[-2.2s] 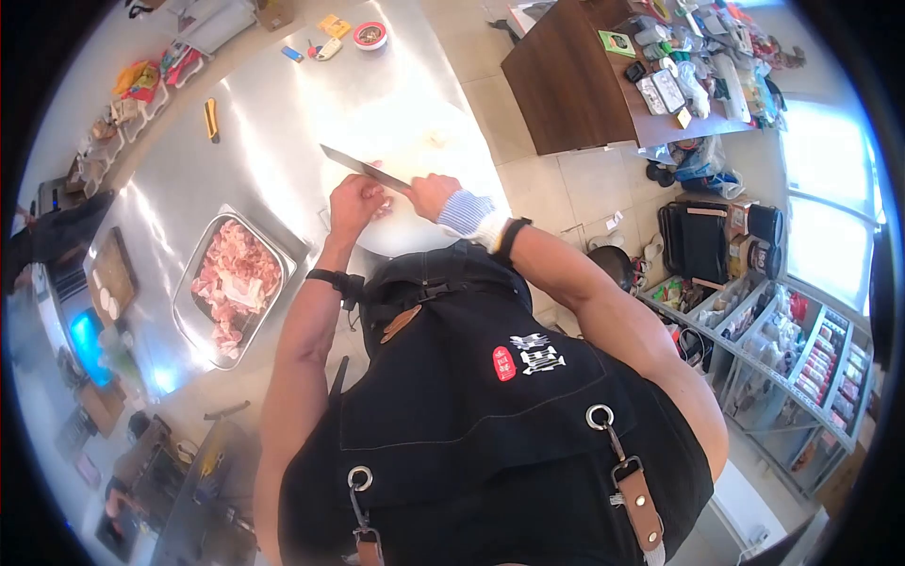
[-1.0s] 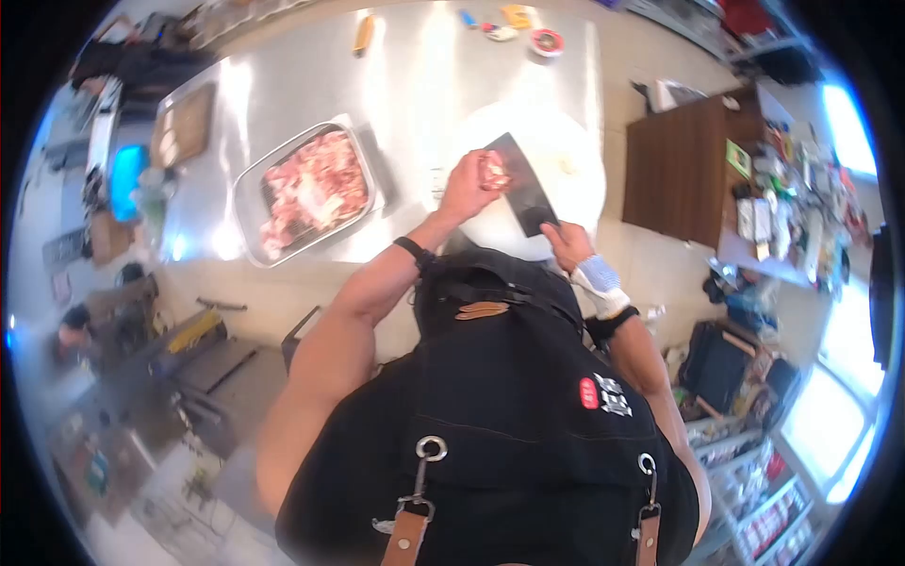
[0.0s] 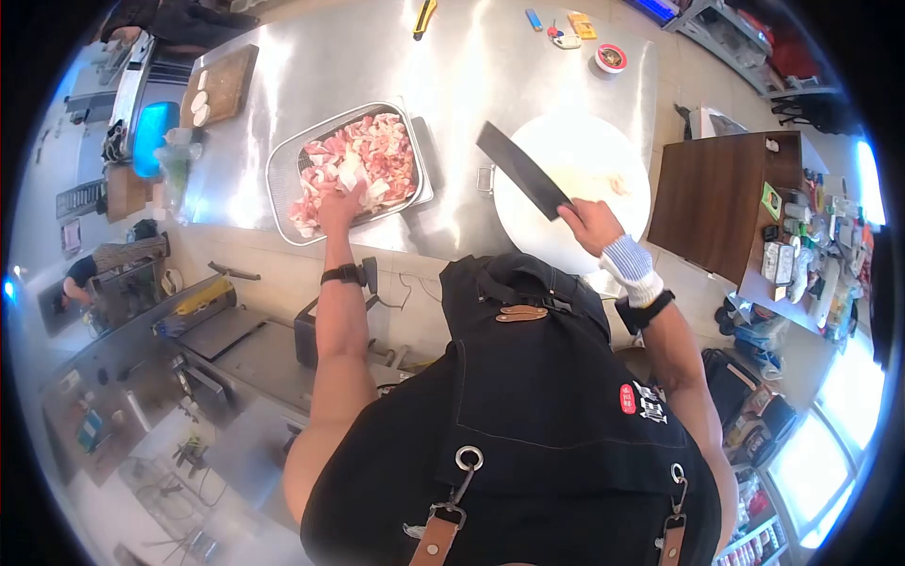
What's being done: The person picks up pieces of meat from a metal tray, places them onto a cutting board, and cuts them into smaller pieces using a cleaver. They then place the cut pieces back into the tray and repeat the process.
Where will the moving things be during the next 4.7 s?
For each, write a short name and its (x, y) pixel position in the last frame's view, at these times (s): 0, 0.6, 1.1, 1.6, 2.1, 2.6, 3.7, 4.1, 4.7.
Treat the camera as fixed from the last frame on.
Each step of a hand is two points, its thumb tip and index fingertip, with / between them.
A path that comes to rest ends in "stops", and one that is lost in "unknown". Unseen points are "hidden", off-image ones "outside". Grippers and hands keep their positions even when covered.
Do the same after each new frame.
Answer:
steel cleaver: (525, 171) (561, 206) (582, 208) (632, 213) (611, 227) (600, 207) (577, 171) (577, 164) (634, 179)
slab of raw meat: (349, 174) (364, 191) (328, 170) (549, 155) (565, 198) (568, 199) (575, 204) stops
left hand: (362, 187)/(345, 197) (357, 180)/(353, 179) (318, 170)/(315, 148) (542, 162)/(553, 141) (521, 204)/(540, 201) (530, 199)/(539, 191) (572, 204)/(577, 193) (577, 211)/(572, 197) (575, 214)/(560, 199)
right hand: (560, 209)/(572, 217) (584, 251)/(589, 260) (600, 254)/(608, 265) (633, 260)/(633, 273) (619, 272)/(624, 283) (618, 256)/(624, 262) (593, 218)/(600, 224) (594, 206)/(599, 215) (636, 224)/(635, 233)

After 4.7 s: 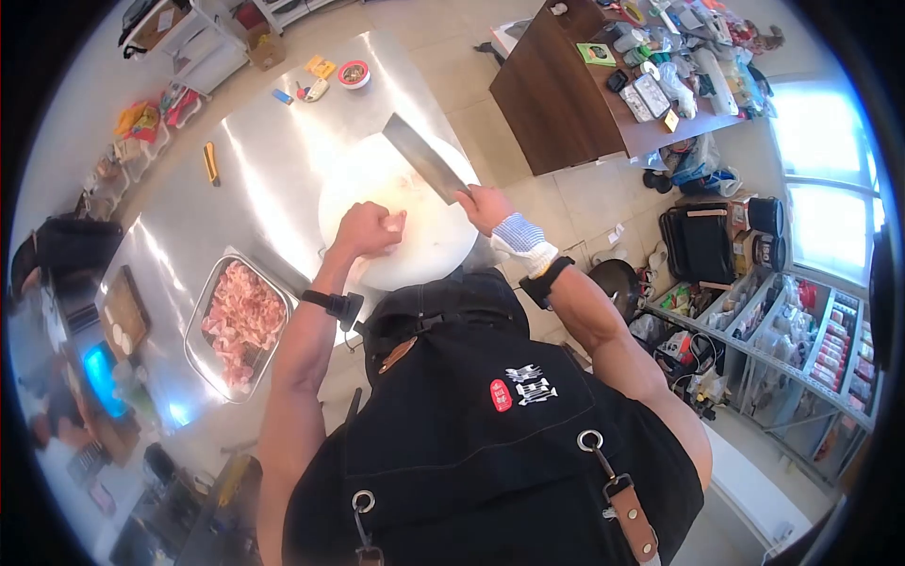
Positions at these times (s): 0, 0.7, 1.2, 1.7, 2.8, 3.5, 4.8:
steel cleaver: (427, 160) (419, 206) (406, 209) (374, 194) (428, 185) (401, 223) (389, 207)
slab of raw meat: (390, 226) (371, 231) (387, 215) (393, 237) (392, 224) (380, 219) (382, 211)
left hand: (397, 234)/(378, 232) (366, 258)/(364, 260) (392, 222)/(396, 210) (396, 240)/(393, 227) (398, 229)/(393, 222) (383, 234)/(376, 222) (383, 229)/(370, 226)
right hand: (456, 194)/(468, 200) (458, 237)/(472, 239) (447, 232)/(461, 232) (414, 217)/(428, 218) (461, 214)/(472, 219) (446, 240)/(461, 236) (430, 227)/(445, 228)

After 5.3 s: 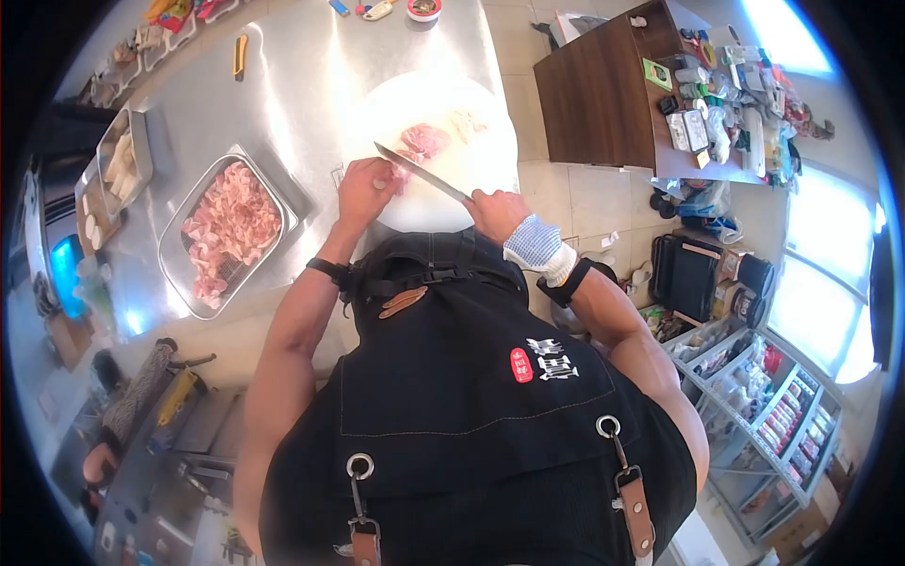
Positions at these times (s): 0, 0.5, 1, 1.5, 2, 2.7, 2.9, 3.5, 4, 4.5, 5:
steel cleaver: (423, 173) (379, 148) (418, 177) (417, 143) (406, 169) (404, 167) (430, 163) (454, 162) (436, 174) (415, 163) (411, 162)
handful of raw meat chunks: (394, 180) (396, 174) (400, 175) (393, 168) (394, 169) (396, 161) (398, 162) (418, 160) (401, 186) stops
left hand: (398, 180)/(390, 168) (403, 178)/(394, 167) (400, 186)/(387, 178) (388, 173)/(376, 165) (394, 178)/(388, 169) (385, 177)/(372, 178) (383, 173)/(373, 167) (419, 173)/(411, 163) (406, 178)/(401, 165) stops
right hand: (465, 204)/(482, 206) (413, 177)/(431, 180) (455, 204)/(473, 209) (452, 175)/(466, 181) (446, 201)/(462, 204) (442, 194)/(457, 198) (470, 198)/(481, 203) (488, 200)/(500, 206) (476, 210)/(490, 214) (451, 192)/(467, 198) (444, 193)/(459, 197)

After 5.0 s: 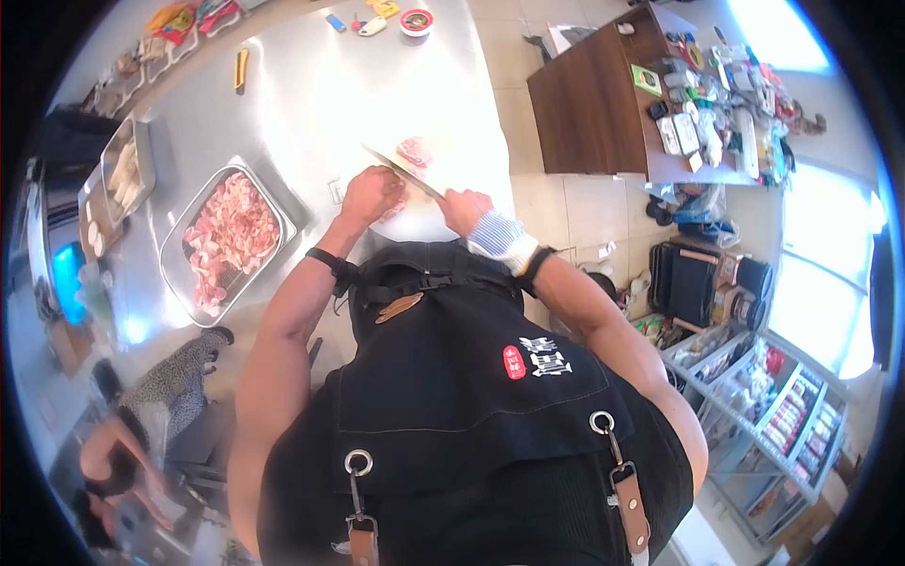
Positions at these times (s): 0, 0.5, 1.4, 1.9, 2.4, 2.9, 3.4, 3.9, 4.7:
steel cleaver: (404, 173) (452, 180) (431, 180) (281, 200) (371, 159) (481, 169) (435, 179) (414, 185) (408, 175)
slab of raw meat: (414, 151) (414, 151) (414, 151) (414, 151) (414, 151) (425, 154) (399, 180) (394, 175) (403, 176)
handful of raw meat chunks: (396, 200) (400, 190) (411, 186) (266, 221) hidden hidden hidden hidden hidden
left hand: (401, 188)/(397, 181) (387, 212)/(382, 174) (418, 199)/(402, 175) (285, 218)/(256, 209) (304, 207)/(294, 194) (421, 159)/(434, 139) (410, 199)/(398, 181) (401, 187)/(397, 177) (404, 189)/(393, 176)
right hand: (437, 202)/(452, 206) (491, 212)/(504, 216) (465, 211)/(479, 215) (334, 215)/(350, 212) (410, 187)/(425, 187) (502, 218)/(509, 227) (469, 220)/(480, 226) (446, 213)/(461, 216) (444, 202)/(459, 208)

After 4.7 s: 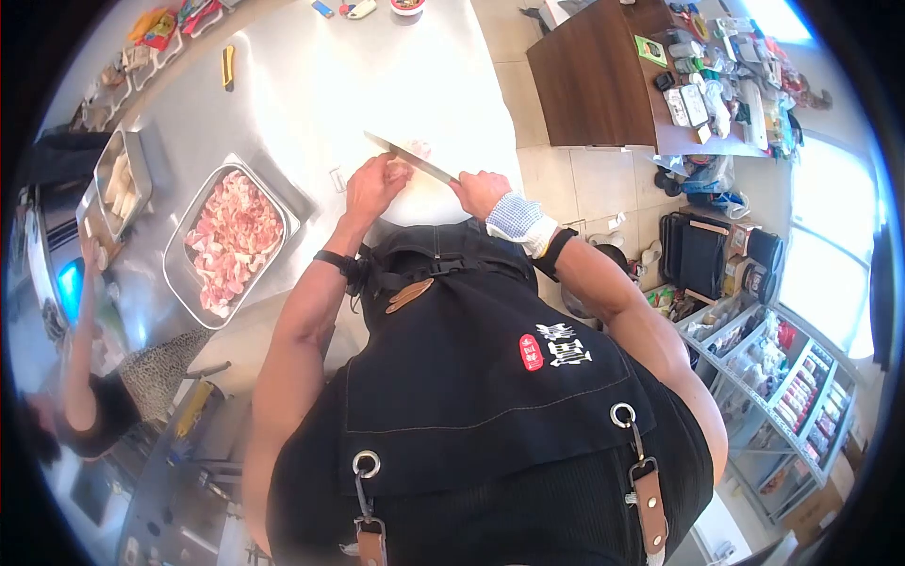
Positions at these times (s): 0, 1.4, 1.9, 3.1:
steel cleaver: (412, 158) (388, 161) (396, 145) (390, 117)
left hand: (408, 173)/(395, 160) (390, 173)/(385, 166) (396, 182)/(391, 177) (416, 164)/(409, 153)
right hand: (451, 184)/(467, 189) (426, 187)/(443, 191) (433, 176)/(443, 177) (421, 153)/(436, 158)

